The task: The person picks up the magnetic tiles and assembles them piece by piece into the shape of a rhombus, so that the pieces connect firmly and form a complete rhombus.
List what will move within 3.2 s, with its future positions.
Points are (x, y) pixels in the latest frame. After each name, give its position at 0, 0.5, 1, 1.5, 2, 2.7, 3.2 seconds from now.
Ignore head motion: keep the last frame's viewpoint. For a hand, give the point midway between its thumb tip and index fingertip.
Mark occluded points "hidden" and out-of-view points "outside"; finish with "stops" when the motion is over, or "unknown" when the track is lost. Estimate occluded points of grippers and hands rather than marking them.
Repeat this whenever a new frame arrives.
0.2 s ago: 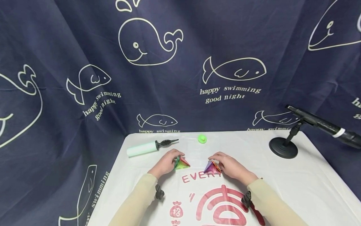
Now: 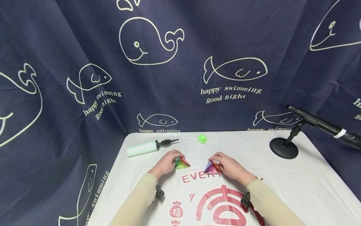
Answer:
green, yellow and red magnetic tile pyramid: (182, 163) (183, 164) (186, 165) (186, 165) (190, 165) (197, 166) (197, 166)
left hand: (183, 160) (184, 162) (186, 163) (187, 163) (191, 164) (197, 165) (198, 165)
right hand: (217, 163) (222, 165) (225, 170) (223, 168) (219, 168) (215, 167) (215, 167)

